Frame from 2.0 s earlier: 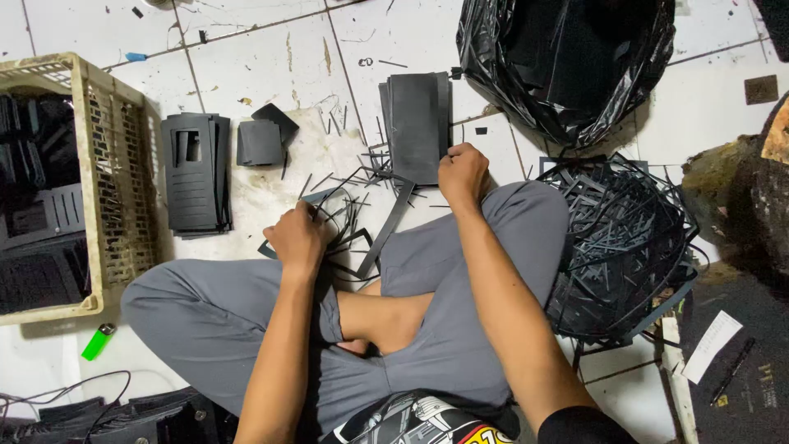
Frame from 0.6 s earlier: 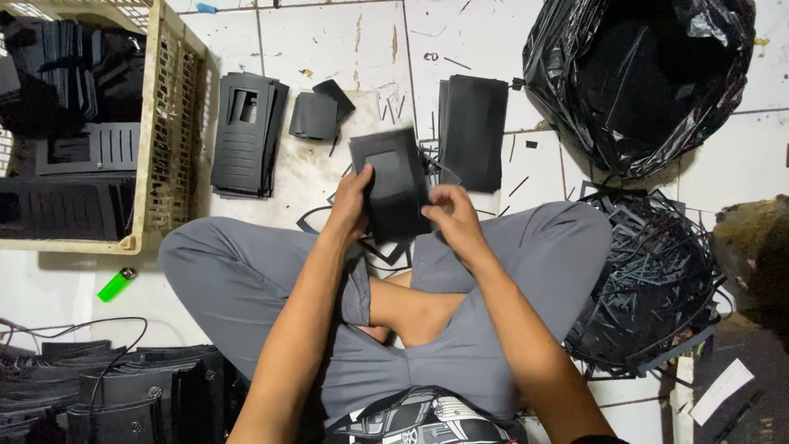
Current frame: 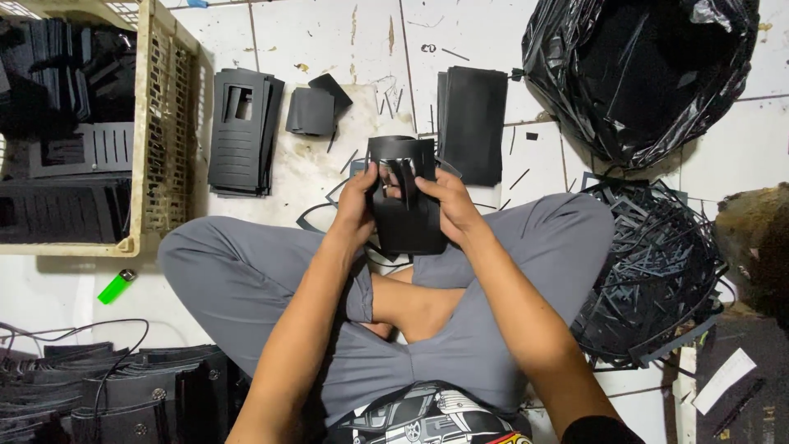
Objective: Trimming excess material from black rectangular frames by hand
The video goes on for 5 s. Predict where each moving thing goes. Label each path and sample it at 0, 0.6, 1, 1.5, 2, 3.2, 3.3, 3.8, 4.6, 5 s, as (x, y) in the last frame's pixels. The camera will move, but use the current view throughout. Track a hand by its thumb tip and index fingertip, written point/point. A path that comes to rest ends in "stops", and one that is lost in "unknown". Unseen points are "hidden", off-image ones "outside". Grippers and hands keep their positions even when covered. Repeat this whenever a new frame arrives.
black slotted rectangular frame sheet: (406, 200) (398, 192) (398, 200) (405, 203) (397, 190) (400, 217) (402, 218) (395, 218) (407, 220) (401, 214)
small black rectangular cutout: hidden hidden hidden (407, 128) (332, 100) stops
left hand: (371, 161)/(384, 173) (383, 163)/(391, 164) (383, 165)/(394, 163) (377, 165)/(387, 168) (367, 159)/(381, 156) (403, 184)/(399, 179) (399, 184)/(396, 179) (399, 178)/(393, 177) (405, 190)/(397, 193) (380, 160)/(390, 170)
right hand: (416, 181)/(411, 169) (389, 188)/(428, 137) (394, 187)/(411, 184) (416, 114)/(424, 105) (389, 97)/(397, 82) (414, 197)/(411, 178) (413, 200)/(410, 177) (426, 173)/(420, 178) (440, 155)/(437, 185) (444, 162)/(427, 167)

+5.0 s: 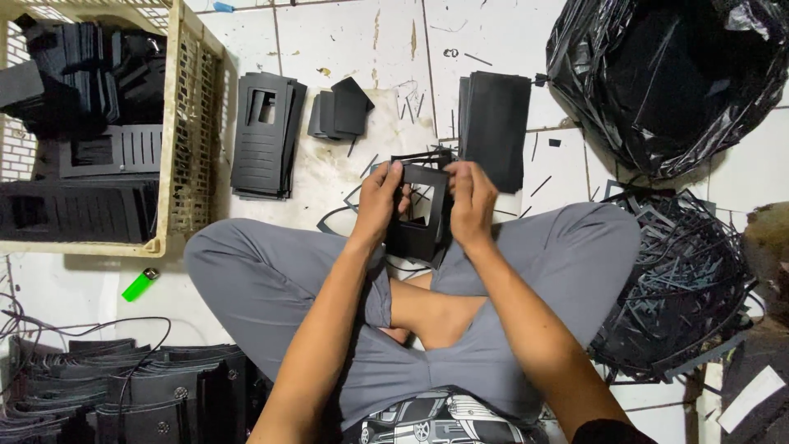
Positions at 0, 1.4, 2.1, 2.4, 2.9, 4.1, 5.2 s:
black slotted rectangular frame sheet: (417, 217) (404, 216) (431, 197) (392, 166) (376, 169) (335, 161) (307, 163)
bunch of black trimmed strips: (404, 224) (404, 224) (404, 224) (404, 224) (404, 224) (404, 224) (414, 200)
left hand: (397, 164)/(407, 174) (385, 166)/(394, 172) (428, 200)/(430, 195) (389, 162)/(392, 179) (363, 160)/(368, 169) (314, 162)/(329, 165) (280, 142)/(296, 144)
right hand: (462, 167)/(444, 172) (416, 195)/(407, 210) (465, 149)/(441, 176) (410, 192)/(421, 191) (417, 210)/(413, 192) (394, 239)/(384, 238) (439, 203)/(465, 191)

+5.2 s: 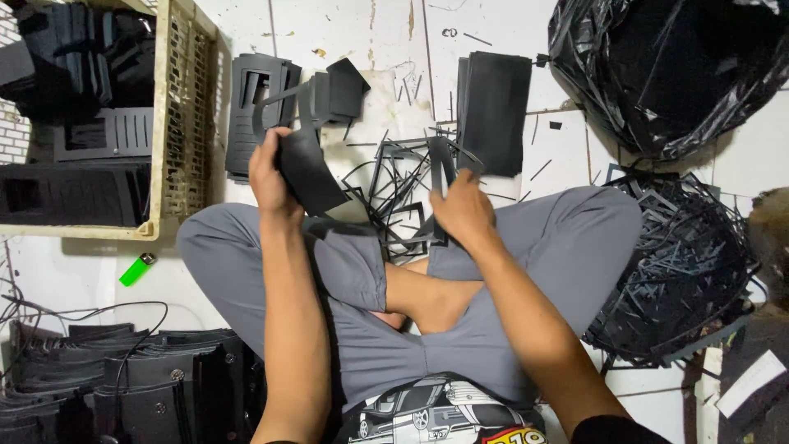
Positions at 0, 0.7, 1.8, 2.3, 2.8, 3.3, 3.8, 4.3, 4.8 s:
black slotted rectangular frame sheet: (300, 154) (335, 146) (489, 115) (489, 115) (489, 115) (489, 115) (489, 115) (491, 113) (486, 124)
bunch of black trimmed strips: (409, 191) (400, 197) (405, 187) (445, 176) (734, 293) (715, 294) (671, 270) stops
left hand: (268, 133)/(285, 135) (334, 119)/(337, 114) (389, 199)/(376, 176) (439, 180)/(440, 169) (746, 278)/(725, 255) (645, 285)/(674, 257) (635, 299)/(649, 284) (492, 138)/(483, 123) (477, 143)/(466, 130)
right hand: (435, 194)/(460, 181) (421, 193)/(433, 170) (407, 217)/(417, 165) (449, 196)/(459, 152) (758, 321)/outside (646, 298)/(684, 264) (667, 313)/(707, 271) (506, 148)/(521, 126) (505, 154)/(518, 143)

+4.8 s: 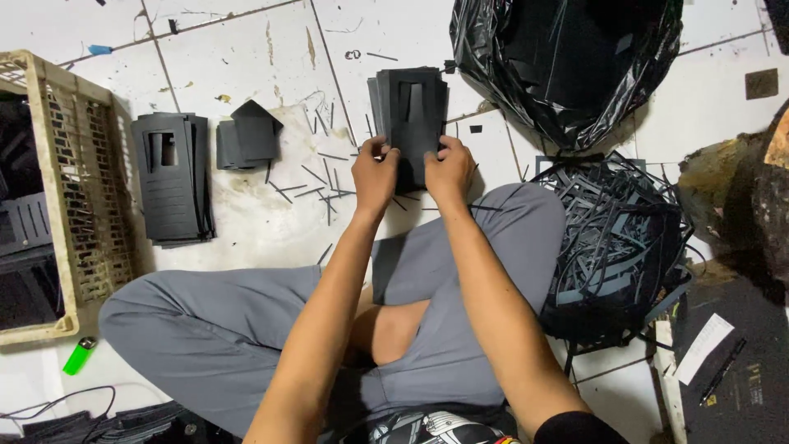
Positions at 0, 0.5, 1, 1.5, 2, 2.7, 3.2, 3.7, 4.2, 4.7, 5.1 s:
black slotted rectangular frame sheet: (411, 126) (386, 158) (330, 211) (329, 201) (343, 216) (330, 198) (336, 206) (326, 192) (333, 206) (337, 207) (322, 200)
left hand: (395, 151)/(384, 139) (376, 192)/(372, 182) (315, 227)/(312, 224) (307, 214)/(312, 212) (320, 219)/(322, 223) (321, 217)/(324, 214) (322, 216)/(320, 220) (326, 216)/(329, 215) (323, 216)/(322, 219) (318, 213)/(319, 212) (333, 226)/(329, 220)
right hand: (429, 156)/(441, 142) (385, 181)/(387, 162) (329, 225)/(331, 226) (334, 212)/(332, 210) (326, 228)/(333, 223) (339, 220)/(344, 228) (324, 230)/(331, 222) (346, 220)/(347, 223) (332, 220)/(336, 224) (329, 221)/(331, 220) (348, 215)/(345, 213)

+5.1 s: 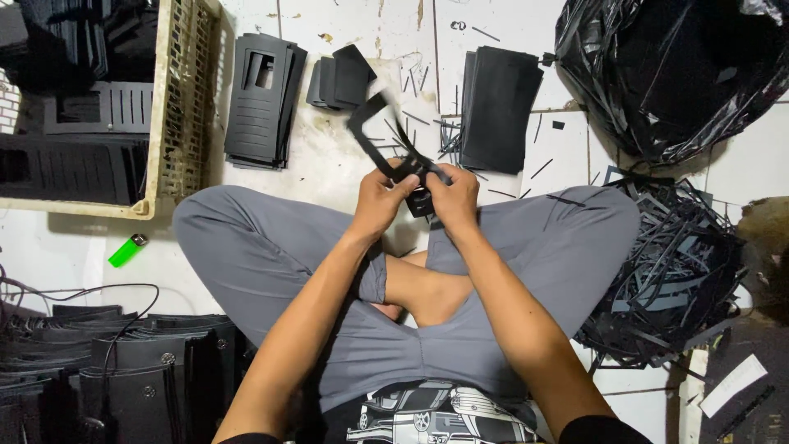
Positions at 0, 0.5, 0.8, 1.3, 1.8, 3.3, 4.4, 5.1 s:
left hand: (422, 181)/(417, 175) (409, 167)/(403, 170) (407, 173)/(402, 174) (412, 167)/(406, 169) (412, 168)/(411, 173) (409, 165)/(403, 178) (416, 171)/(413, 183) (421, 178)/(416, 178)
right hand: (431, 176)/(427, 175) (420, 174)/(423, 169) (414, 184)/(422, 188) (415, 179)/(418, 189) (422, 177)/(422, 178) (414, 178)/(418, 180) (418, 177)/(422, 180) (433, 179)/(429, 178)

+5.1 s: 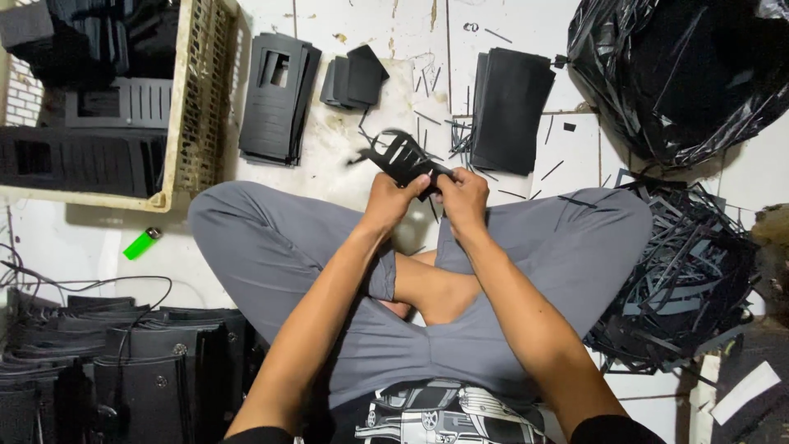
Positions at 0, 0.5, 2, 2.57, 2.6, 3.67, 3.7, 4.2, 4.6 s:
black slotted rectangular frame sheet: (401, 158) (404, 158) (423, 149) (417, 161) (417, 161) (426, 146) (426, 146) (425, 158) (415, 164)
left hand: (430, 179)/(425, 179) (415, 169)/(413, 171) (410, 173)/(406, 159) (408, 161)/(411, 159) (409, 160)/(412, 157) (414, 171)/(418, 165) (413, 171)/(418, 166) (408, 173)/(416, 171) (397, 158)/(405, 149)
right hand: (442, 180)/(438, 180) (437, 172)/(431, 168) (457, 156)/(443, 173) (435, 173)/(457, 145) (437, 172)/(469, 131) (439, 168)/(463, 138) (439, 170)/(470, 136) (425, 171)/(426, 171) (471, 156)/(464, 156)

